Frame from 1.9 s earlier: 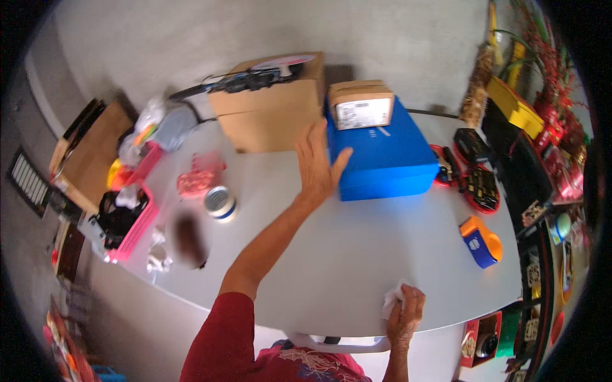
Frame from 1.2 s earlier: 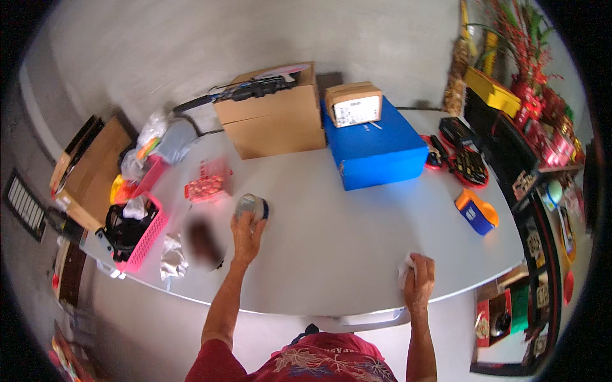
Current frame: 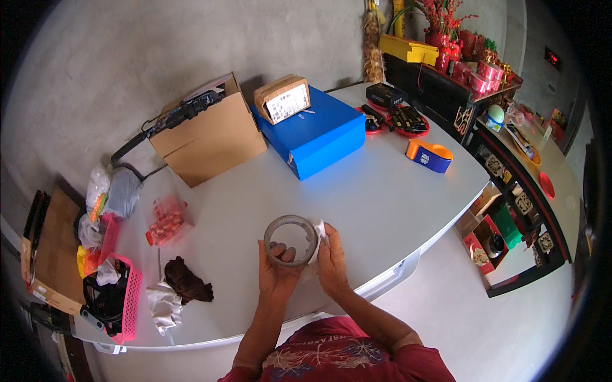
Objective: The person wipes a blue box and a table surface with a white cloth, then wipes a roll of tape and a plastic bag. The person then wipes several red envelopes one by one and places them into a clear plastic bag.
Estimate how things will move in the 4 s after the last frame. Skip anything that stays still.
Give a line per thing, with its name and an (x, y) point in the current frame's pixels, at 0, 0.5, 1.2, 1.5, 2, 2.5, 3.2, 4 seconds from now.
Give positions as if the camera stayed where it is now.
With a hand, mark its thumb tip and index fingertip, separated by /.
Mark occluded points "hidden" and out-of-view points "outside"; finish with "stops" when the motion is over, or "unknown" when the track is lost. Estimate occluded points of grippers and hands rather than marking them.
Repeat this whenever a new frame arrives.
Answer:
white cloth: (320, 234) (324, 237) (319, 300) (316, 260) (298, 270) (313, 254) (293, 268) (332, 255)
roll of tape with blue stripe: (291, 242) (297, 247) (290, 257) (289, 259) (300, 250) (313, 287) (271, 243) (301, 250)
left hand: (257, 243)/(271, 251) (272, 249)/(278, 245) (282, 268)/(276, 260) (278, 268)/(275, 257) (304, 280)/(298, 269) (299, 307)/(298, 288) (252, 252)/(264, 238) (263, 258)/(277, 246)
right hand: (321, 239)/(318, 225) (327, 255)/(319, 237) (315, 290)/(301, 278) (315, 273)/(304, 258) (312, 278)/(298, 265) (315, 247)/(306, 243) (298, 274)/(294, 254) (327, 250)/(319, 238)

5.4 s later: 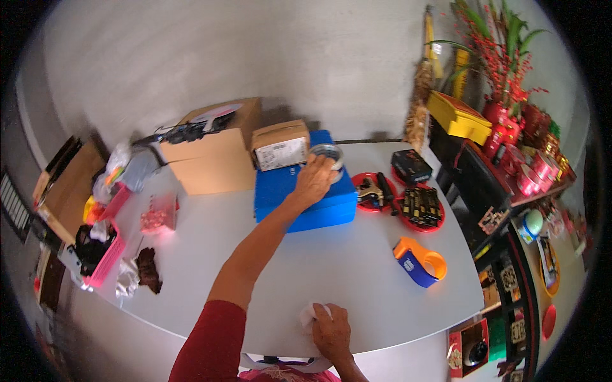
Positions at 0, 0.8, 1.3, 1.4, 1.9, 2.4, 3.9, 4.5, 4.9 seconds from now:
white cloth: (311, 315) (323, 315) (331, 311) (327, 306) (334, 308) (313, 316) (227, 304) (248, 300) (225, 308)
clear plastic bag with red print: (159, 215) (159, 215) (173, 212) (165, 212) (164, 222) (189, 246) (224, 264) (207, 251) (206, 247)
left hand: (335, 174)/(331, 164) (192, 224)/(170, 216) (162, 213)/(154, 213) (159, 215)/(156, 214) (159, 227)/(161, 226) (182, 267)/(180, 256) (214, 308)/(198, 273) (206, 294)/(197, 266) (206, 291)/(194, 264)
right hand: (319, 321)/(318, 306) (332, 318)/(330, 303) (337, 315)/(341, 302) (336, 312)/(339, 299) (342, 312)/(345, 299) (321, 307)/(321, 294) (229, 315)/(223, 301) (239, 311)/(235, 298) (227, 320)/(219, 306)

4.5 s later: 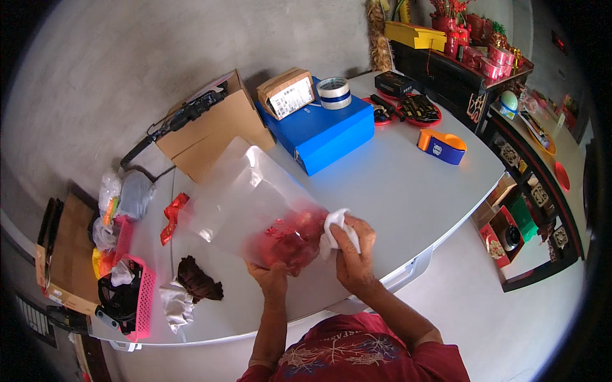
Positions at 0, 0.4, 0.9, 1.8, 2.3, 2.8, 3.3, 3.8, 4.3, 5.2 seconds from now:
white cloth: (337, 230) (312, 258) (309, 258) (311, 266) (301, 237) (359, 207) (344, 247) (359, 292) (375, 249) (258, 273)
clear plastic bag with red print: (263, 212) (260, 209) (285, 206) (300, 214) (300, 202) (300, 210) (288, 230) (313, 272) (314, 264) (305, 214)
left hand: (284, 257)/(256, 237) (282, 256)/(252, 237) (298, 258)/(261, 235) (306, 262)/(276, 233) (309, 255)/(276, 229) (311, 252)/(284, 228) (278, 263)/(268, 238) (300, 288)/(296, 231) (296, 273)/(292, 244) (294, 249)/(276, 234)
right hand: (330, 249)/(325, 233) (318, 272)/(307, 258) (315, 274)/(299, 261) (318, 270)/(306, 257) (309, 253)/(301, 237) (365, 209)/(358, 191) (343, 238)/(332, 232) (304, 254)/(289, 235) (361, 249)/(348, 240) (279, 285)/(261, 277)

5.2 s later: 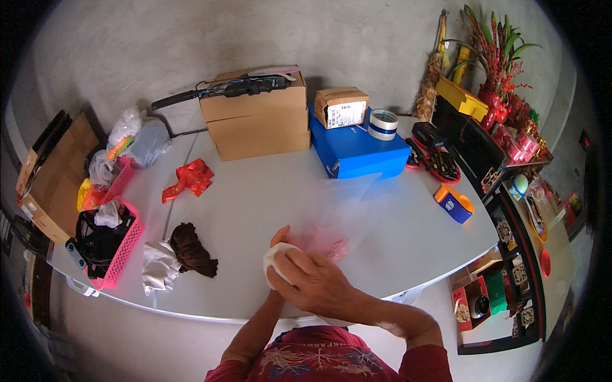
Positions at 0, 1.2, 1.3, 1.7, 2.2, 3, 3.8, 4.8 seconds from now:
white cloth: (278, 262) (361, 253) (377, 254) (374, 259) (375, 262) (376, 261) (372, 262) (379, 263)
clear plastic bag with red print: (335, 222) (325, 216) (325, 216) (270, 148) (288, 134) (283, 122) (345, 98) (355, 100)
left hand: (306, 250)/(293, 231) (315, 257)/(293, 235) (311, 257)/(292, 234) (270, 182)/(261, 167) (284, 161)/(276, 147) (274, 158)/(267, 140) (342, 127)/(320, 109) (218, 177)/(204, 167)
right hand: (295, 279)/(281, 266) (369, 259)/(365, 248) (382, 259)/(379, 249) (380, 265)/(379, 253) (382, 268)/(380, 256) (377, 268)/(380, 256) (378, 269)/(378, 258) (387, 270)/(386, 260)

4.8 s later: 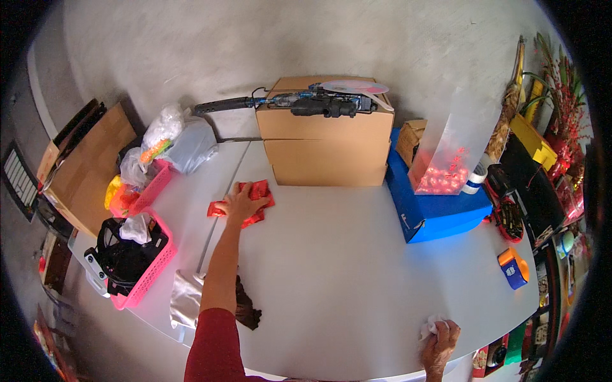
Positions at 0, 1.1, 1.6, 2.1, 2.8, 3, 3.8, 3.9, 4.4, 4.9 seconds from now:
white cloth: (431, 329) (426, 332) (423, 328) (425, 324) (451, 329) (447, 318) (466, 340) (470, 338) (466, 337) (465, 335)
bunch of red envelopes: (249, 202) (401, 318) stops
single red envelope: hidden (327, 201) (313, 204) (321, 233) (425, 324) (439, 328) (486, 336) (486, 335) (489, 332) (480, 333)
left hand: (271, 200)/(256, 183) (393, 270)/(393, 239) (313, 212)/(305, 196) (305, 238)/(303, 230) (393, 319)/(402, 307) (432, 323)/(444, 312) (443, 332)/(461, 320) (448, 333)/(463, 321) (446, 331)/(463, 320) (454, 325)/(450, 314)
right hand: (436, 337)/(439, 327) (426, 338)/(430, 327) (419, 337)/(427, 325) (423, 329)/(431, 320) (453, 333)/(463, 322) (441, 333)/(450, 322) (462, 349)/(471, 343) (463, 346)/(472, 339) (463, 344)/(469, 337) (462, 337)/(463, 328)

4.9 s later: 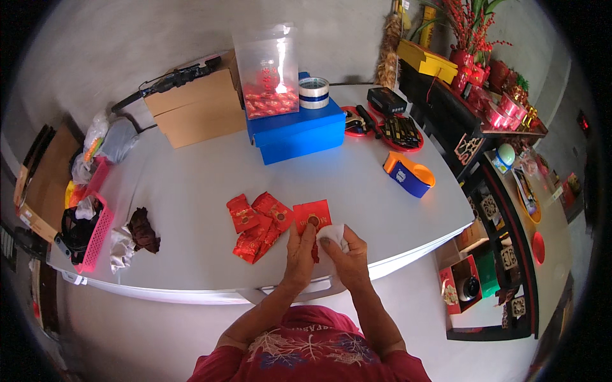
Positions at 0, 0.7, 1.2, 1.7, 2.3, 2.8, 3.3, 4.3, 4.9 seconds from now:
white cloth: (332, 238) (309, 236) (333, 221) (309, 232) (291, 230) (281, 223) (284, 228) (284, 263) (321, 235)
single red envelope: (313, 221) (299, 218) (302, 231) (285, 223) (281, 210) (284, 205) (274, 205) (267, 212) outside
left hand: (310, 226)/(310, 217) (277, 220)/(315, 218) (284, 224)/(314, 222) (278, 220)/(298, 215) (268, 217)/(300, 214) (255, 219)/(296, 214) (259, 212)/(291, 208) (263, 210)/(282, 206) (237, 9)/(234, 5)
right hand: (327, 240)/(325, 230) (314, 250)/(309, 236) (328, 234)/(327, 218) (312, 248)/(311, 229) (301, 252)/(288, 236) (289, 241)/(279, 222) (291, 248)/(280, 230) (299, 267)/(285, 251) (323, 244)/(320, 232)

